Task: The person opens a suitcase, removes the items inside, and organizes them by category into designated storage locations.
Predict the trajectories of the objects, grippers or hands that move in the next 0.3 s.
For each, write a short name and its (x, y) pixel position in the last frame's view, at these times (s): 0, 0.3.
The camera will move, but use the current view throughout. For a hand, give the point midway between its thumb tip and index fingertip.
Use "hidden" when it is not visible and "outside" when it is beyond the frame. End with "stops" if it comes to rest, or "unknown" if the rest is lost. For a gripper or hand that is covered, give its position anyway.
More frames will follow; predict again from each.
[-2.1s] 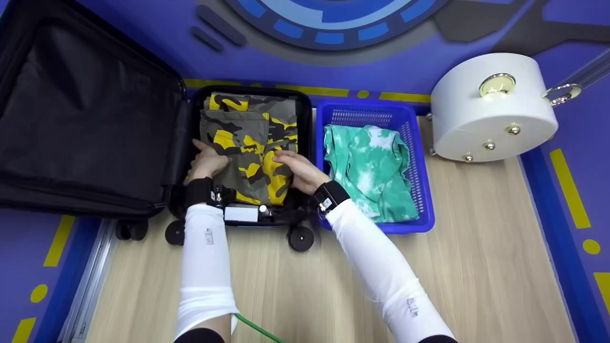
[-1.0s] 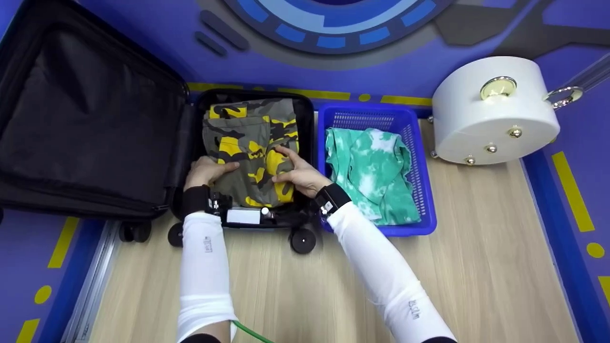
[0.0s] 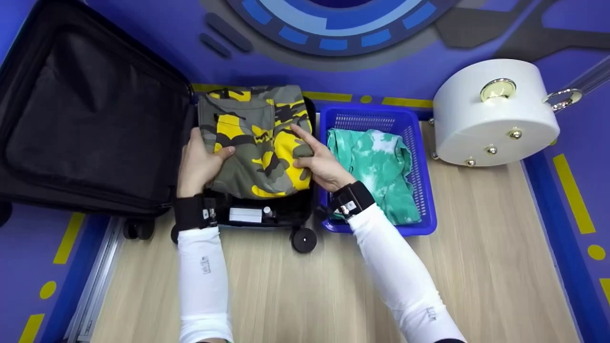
yellow camouflage shorts: (256, 141) (267, 123)
left hand: (220, 140) (236, 131)
right hand: (297, 149) (315, 139)

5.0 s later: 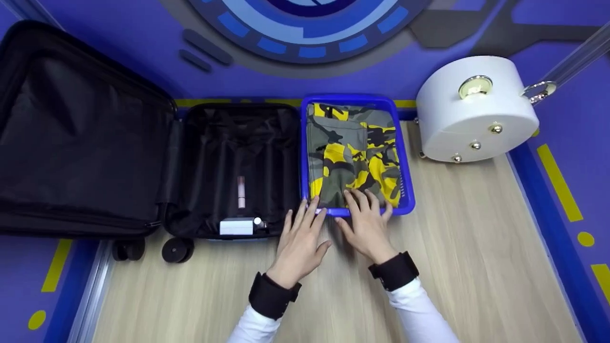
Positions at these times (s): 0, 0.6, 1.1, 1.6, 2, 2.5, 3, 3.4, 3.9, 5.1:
white cosmetics organizer with gold ears: (476, 109) (476, 109) (476, 109) (476, 109) (473, 115) (472, 124) (480, 171) (483, 197) (490, 204) (492, 215)
left hand: (330, 230) (318, 253) (316, 259) (316, 259) (316, 259) (316, 259) (317, 259) (317, 259) (317, 259) (377, 257)
right hand: (344, 208) (344, 211) (395, 197) (481, 124) (490, 97) (491, 107) (500, 150) (497, 182) (481, 197) (546, 216)

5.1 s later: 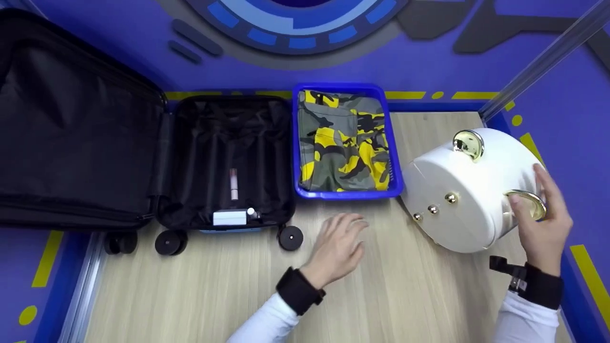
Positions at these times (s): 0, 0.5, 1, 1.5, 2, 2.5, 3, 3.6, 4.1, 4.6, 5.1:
white half-round drawer with gold knob: (452, 197) (452, 197) (451, 195) (445, 203) (437, 213) stops
small glass bottle with white cap: (253, 213) (253, 213) (253, 213) (253, 213) (253, 213) (253, 213) (253, 213) (253, 213) (251, 211) (254, 202) (290, 187)
left hand: (367, 235) (426, 206) (454, 201) (439, 208) (420, 225) (416, 224) (332, 181) (260, 200) (259, 212) (258, 200) (292, 183)
right hand: (523, 189) (511, 190) stops

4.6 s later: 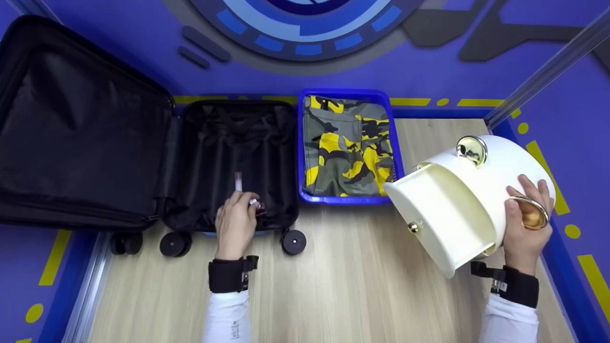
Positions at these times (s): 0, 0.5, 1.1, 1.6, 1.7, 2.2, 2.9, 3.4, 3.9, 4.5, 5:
small glass bottle with white cap: (258, 206) (294, 191) (397, 181) (437, 200) hidden hidden hidden (423, 200) stops
left hand: (262, 204) (296, 187) (404, 185) (446, 203) (447, 205) (434, 202) (424, 194) (412, 190) (405, 221) (416, 233) (430, 228)

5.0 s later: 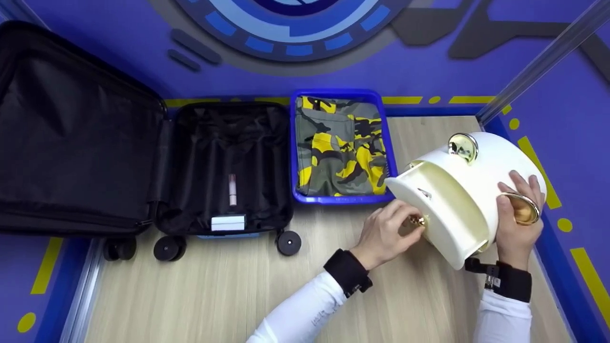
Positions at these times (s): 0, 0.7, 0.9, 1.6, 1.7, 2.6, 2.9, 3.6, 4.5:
white half-round drawer with gold knob: (437, 213) (450, 204) (451, 201) (460, 200) stops
white rectangular drawer with gold knob: hidden hidden hidden (430, 212) (430, 212) (430, 212) (430, 212) (429, 211) (436, 224)
left hand: (423, 225) (445, 213) (447, 210) (426, 219) (398, 224) (325, 222) (380, 220) (434, 216) (439, 226)
right hand: (507, 192) (507, 193) (507, 193) (507, 193) (508, 193) (508, 194) (507, 193) (508, 194) (517, 200)

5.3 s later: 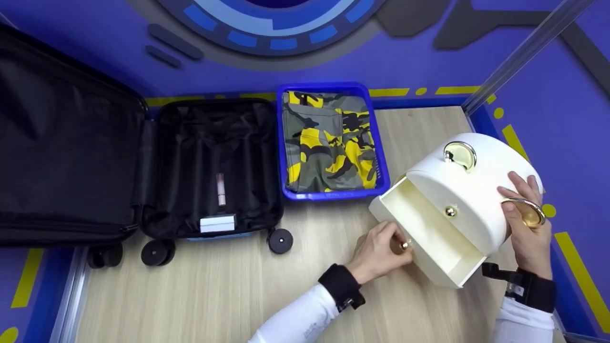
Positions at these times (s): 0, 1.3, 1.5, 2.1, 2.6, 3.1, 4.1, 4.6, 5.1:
pink lip gloss tube: (221, 189) (221, 189) (221, 189) (235, 195) (231, 185) (261, 154) hidden hidden hidden
left hand: (408, 249) (237, 178) (235, 179) (240, 186) (242, 170) (270, 156) (417, 223) (413, 237) (416, 226)

